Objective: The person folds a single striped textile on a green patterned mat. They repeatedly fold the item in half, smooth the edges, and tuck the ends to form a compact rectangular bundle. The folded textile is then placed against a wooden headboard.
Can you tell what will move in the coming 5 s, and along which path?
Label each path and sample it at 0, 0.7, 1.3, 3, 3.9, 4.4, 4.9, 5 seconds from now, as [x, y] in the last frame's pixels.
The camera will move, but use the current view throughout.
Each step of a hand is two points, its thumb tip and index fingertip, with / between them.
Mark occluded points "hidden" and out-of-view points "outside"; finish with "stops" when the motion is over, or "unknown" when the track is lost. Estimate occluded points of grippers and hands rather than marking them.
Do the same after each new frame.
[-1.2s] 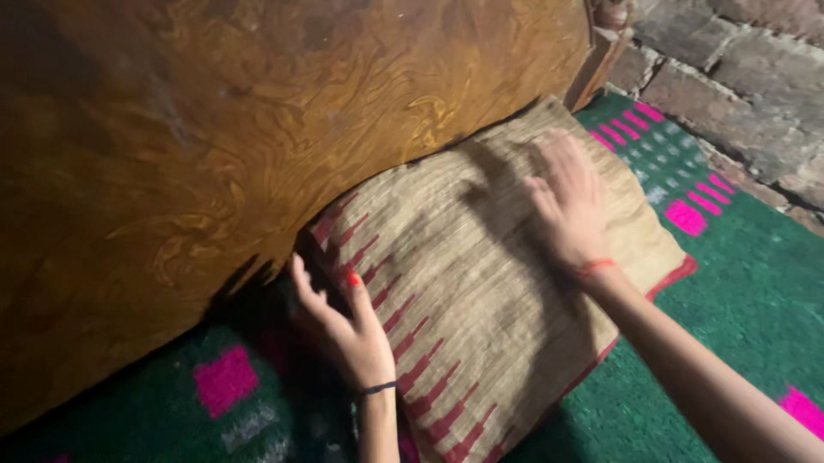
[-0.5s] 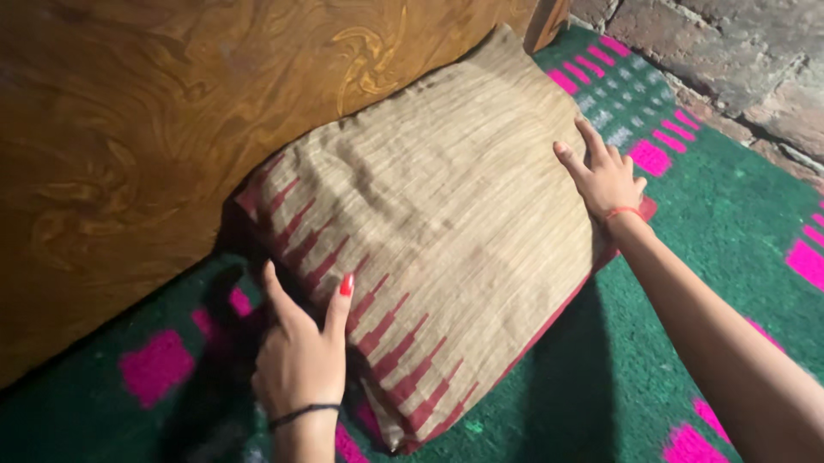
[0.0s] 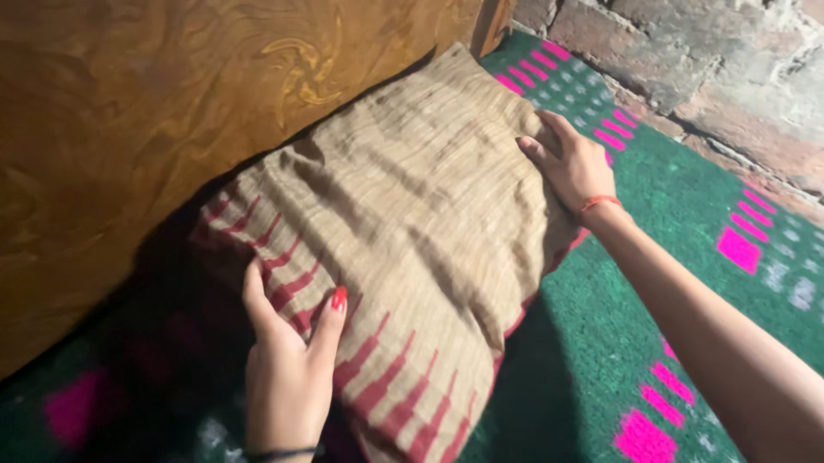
beige pillow with red patterned border: [397, 244] [419, 269] [426, 304] stops
left hand: [338, 297]/[256, 267] [325, 366]/[282, 311] [440, 315]/[401, 257] outside outside outside outside outside
right hand: [523, 148]/[544, 118] [546, 182]/[564, 159] [521, 176]/[522, 147] unknown

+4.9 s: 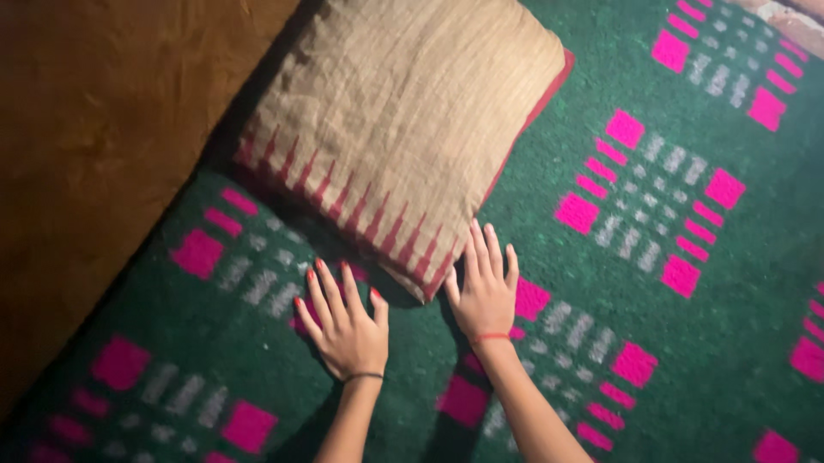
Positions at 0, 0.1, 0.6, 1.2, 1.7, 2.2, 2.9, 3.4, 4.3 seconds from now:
left hand: [368, 290]/[341, 264] [376, 298]/[349, 273] [404, 332]/[385, 297] outside outside outside outside outside outside
right hand: [450, 269]/[471, 231] [453, 281]/[475, 245] outside outside outside outside outside outside outside

